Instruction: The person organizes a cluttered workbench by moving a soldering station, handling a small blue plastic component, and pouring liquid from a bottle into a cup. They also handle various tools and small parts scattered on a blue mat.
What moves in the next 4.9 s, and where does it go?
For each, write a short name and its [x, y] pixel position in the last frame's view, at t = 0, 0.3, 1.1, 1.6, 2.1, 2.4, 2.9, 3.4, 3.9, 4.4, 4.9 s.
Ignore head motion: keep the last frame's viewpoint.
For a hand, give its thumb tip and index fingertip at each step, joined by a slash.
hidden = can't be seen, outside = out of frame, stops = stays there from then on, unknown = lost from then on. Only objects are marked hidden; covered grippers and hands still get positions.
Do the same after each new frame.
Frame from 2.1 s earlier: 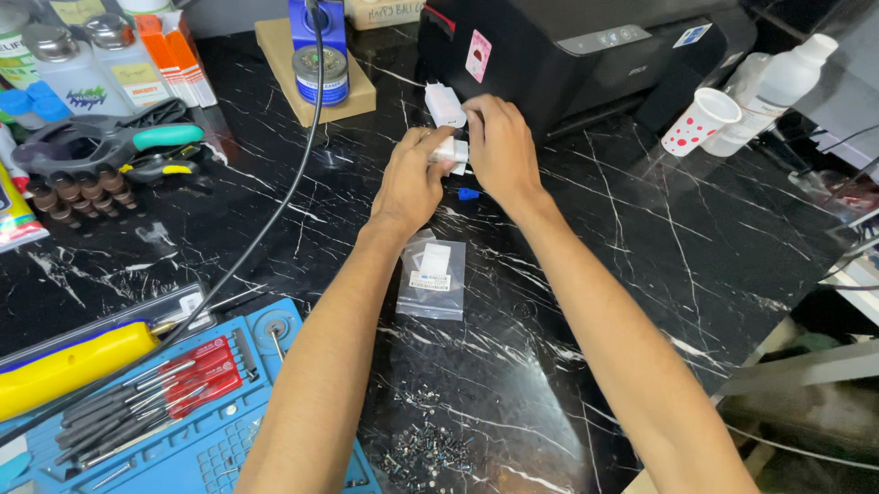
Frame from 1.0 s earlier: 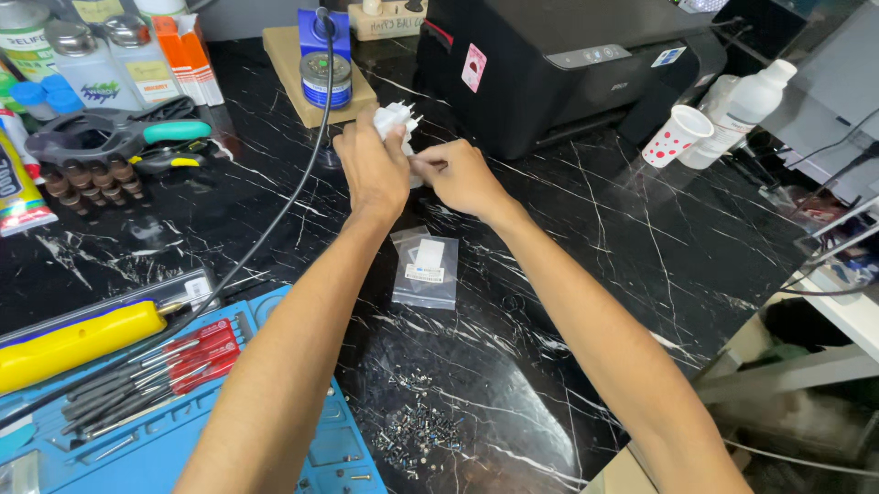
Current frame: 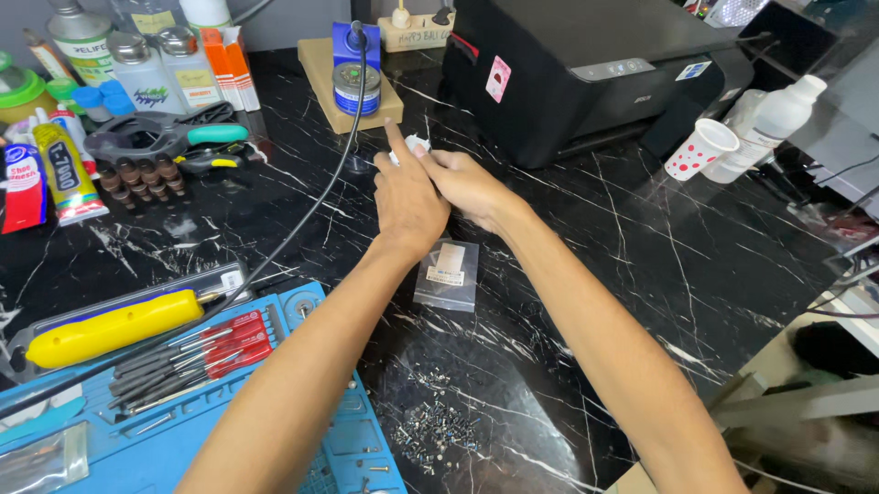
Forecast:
stack of white USB chargers: [412, 148] [383, 165] [308, 133] [313, 112] [314, 100] [312, 100] [306, 84] [301, 85] [298, 87] [306, 101] [306, 101]
small blue plastic piece: [482, 204] [482, 204] [482, 204] [482, 204] [482, 204] [482, 204] [482, 204] [482, 204] [482, 204] [473, 203] [451, 242]
left hand: [433, 198]/[386, 131] [324, 159]/[311, 128] [331, 167]/[292, 95] [321, 134]/[304, 125] [333, 118]/[314, 128] [300, 118]/[285, 95] [332, 67]/[295, 92] [321, 70]/[307, 94] [310, 72]/[255, 79] [449, 256]/[450, 230] [461, 273]/[462, 234]
right hand: [414, 156]/[415, 164] [381, 155]/[391, 162] [309, 115]/[303, 143] [317, 155]/[293, 131] [316, 158]/[322, 116] [315, 153]/[324, 108] [312, 164]/[318, 107] [302, 159]/[308, 107] [320, 169]/[307, 121] [494, 222]/[463, 199] [456, 249]/[460, 208]

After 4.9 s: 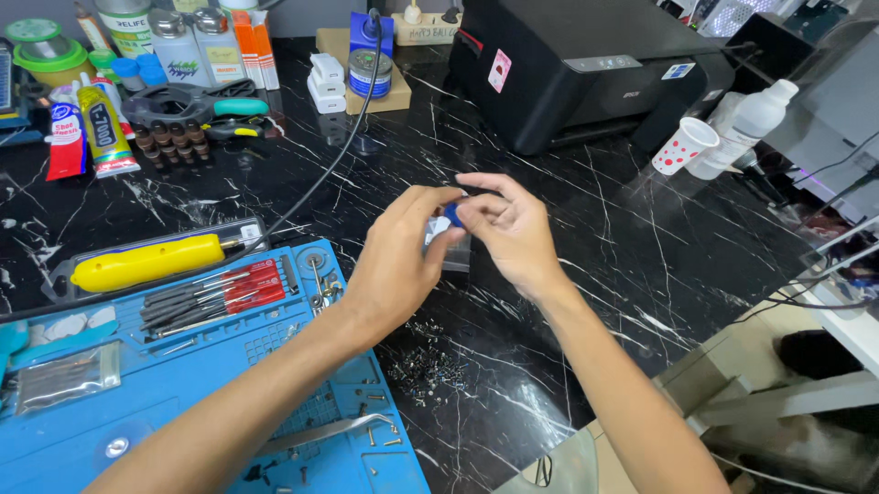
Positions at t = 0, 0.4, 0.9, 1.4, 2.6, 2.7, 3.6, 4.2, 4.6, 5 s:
small blue plastic piece: [452, 213] [392, 256] [358, 286] [348, 278] [323, 280] [283, 338] hidden outside outside outside
small black twist tie: hidden hidden [468, 194] [428, 213] hidden hidden hidden hidden hidden outside
left hand: [460, 234]/[462, 199] [406, 272]/[392, 253] [366, 303]/[373, 284] [369, 299]/[370, 271] [338, 292]/[345, 264] [296, 339]/[315, 307] outside outside outside outside
right hand: [457, 216]/[462, 181] [433, 213]/[429, 199] [466, 206]/[463, 202] [426, 233]/[430, 233] [333, 297]/[347, 276] [310, 344]/[316, 324] outside outside outside outside

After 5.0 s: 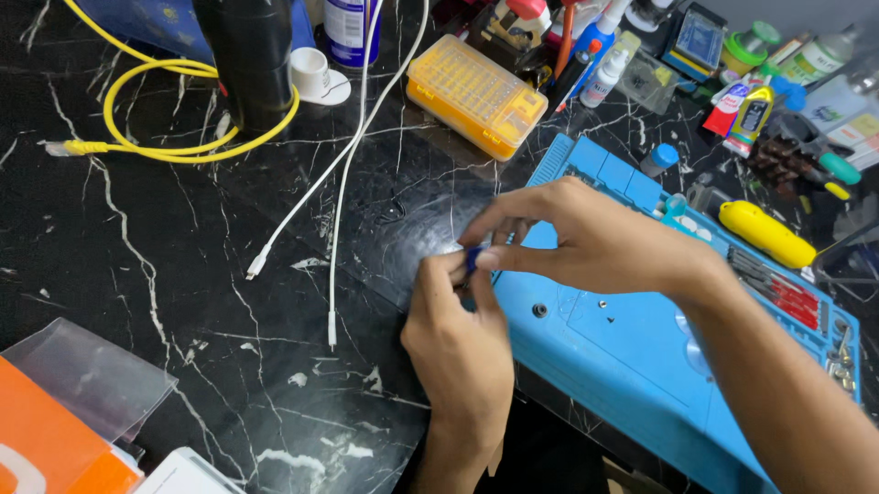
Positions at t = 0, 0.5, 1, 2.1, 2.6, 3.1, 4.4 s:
small blue plastic piece: [474, 259] [564, 237] [617, 250] [608, 255] [519, 214] [427, 214] [420, 224]
white plastic holder with round base: [316, 77] [316, 77] [316, 77] [316, 77] [316, 77] [316, 77] [343, 70]
left hand: [479, 270]/[471, 269] [566, 254]/[567, 230] [620, 265]/[624, 250] [612, 273]/[606, 259] [519, 273]/[482, 242] [475, 263]/[456, 243] [468, 274]/[464, 248]
right hand: [482, 269]/[463, 251] [572, 244]/[563, 236] [619, 257]/[622, 263] [609, 289]/[602, 255] [510, 236]/[513, 217] [424, 236]/[422, 214] [334, 86]/[351, 95]

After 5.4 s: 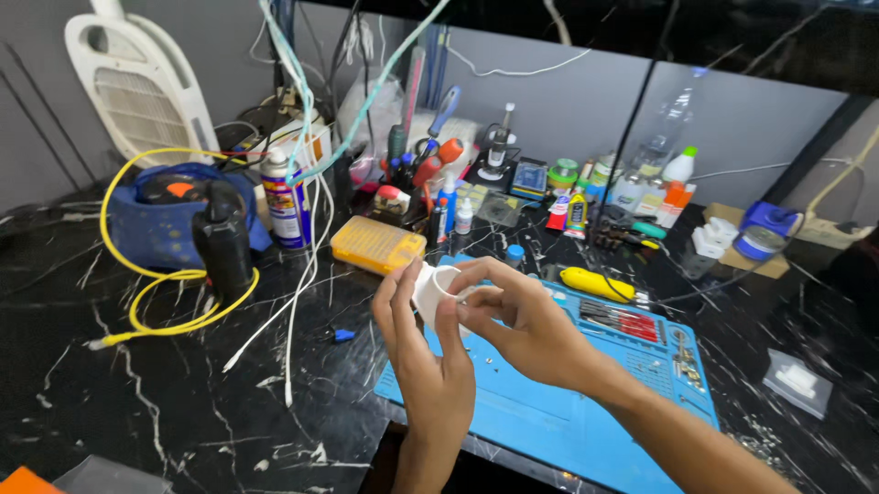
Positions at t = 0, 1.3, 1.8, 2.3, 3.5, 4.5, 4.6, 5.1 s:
white plastic holder with round base: [438, 291] outside hidden hidden hidden hidden hidden hidden
curved metal tweezers: hidden [684, 430] [684, 430] [666, 432] [620, 370] [616, 376] stops
left hand: [441, 310]/[418, 270] [572, 63]/[573, 13] [647, 372]/[648, 350] [645, 431]/[655, 417] [667, 421]/[664, 396] outside/[799, 489] outside/[809, 493] [837, 466]/[840, 444]

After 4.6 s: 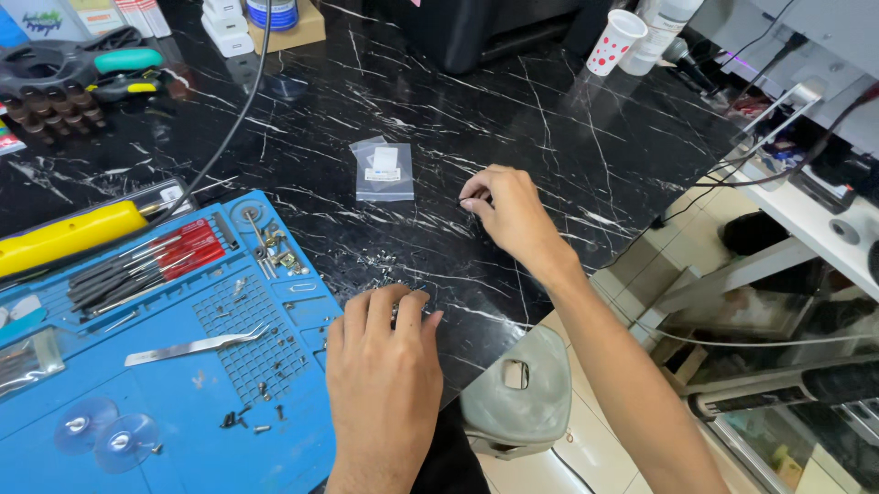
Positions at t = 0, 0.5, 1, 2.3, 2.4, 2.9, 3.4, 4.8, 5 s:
small clear zip bags with white labels: [383, 169] [383, 169] [383, 169] [373, 165] [374, 164] [392, 129] [289, 165] [294, 174] [294, 174]
left hand: [437, 324]/[424, 307] [417, 290]/[410, 260] [363, 301]/[381, 282] [385, 319]/[368, 290] [386, 319]/[369, 290] [381, 319]/[367, 292] [345, 342]/[332, 313] [567, 168]/[539, 158] [569, 166]/[539, 161]
right hand: [465, 211]/[461, 207] [417, 280]/[407, 268] [397, 296]/[378, 267] [363, 201]/[378, 172] [372, 190]/[378, 169] [390, 150]/[387, 139] [308, 202]/[296, 166] [600, 93]/[635, 73] [634, 67]/[682, 48]

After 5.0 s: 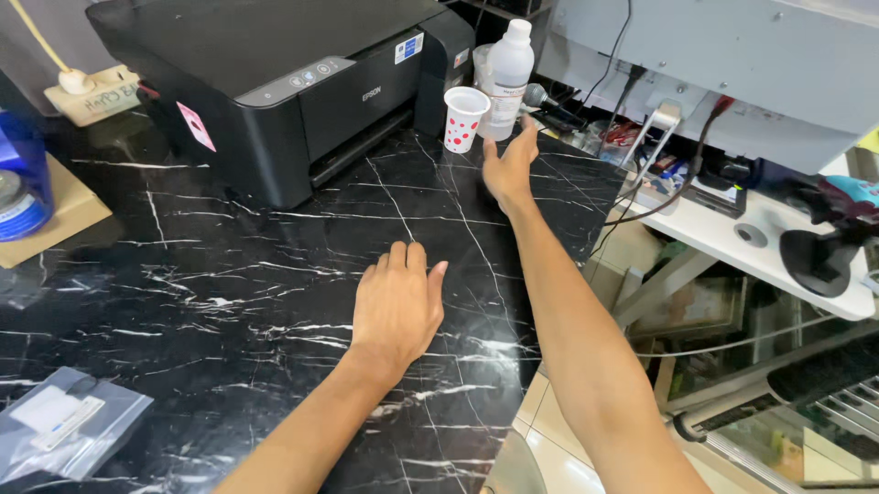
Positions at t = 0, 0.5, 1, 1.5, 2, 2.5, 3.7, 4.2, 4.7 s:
white plastic bottle: [507, 80] [514, 78] [556, 137] [410, 248] [358, 251] [378, 256] outside outside outside
white cup with red dots: [463, 119] [463, 119] [463, 119] [463, 119] [463, 119] [470, 114] outside [54, 323] [67, 349]
left hand: [447, 272]/[417, 267] [440, 263]/[420, 268] [442, 256]/[419, 255] [475, 294]/[375, 223] [397, 302]/[332, 227] [423, 299]/[348, 230] outside outside outside
right hand: [487, 137]/[528, 106] [474, 115]/[526, 83] [498, 166]/[553, 148] [398, 323]/[422, 251] [407, 142]/[476, 125] [426, 111]/[477, 103] outside outside/[34, 301] outside/[45, 316]

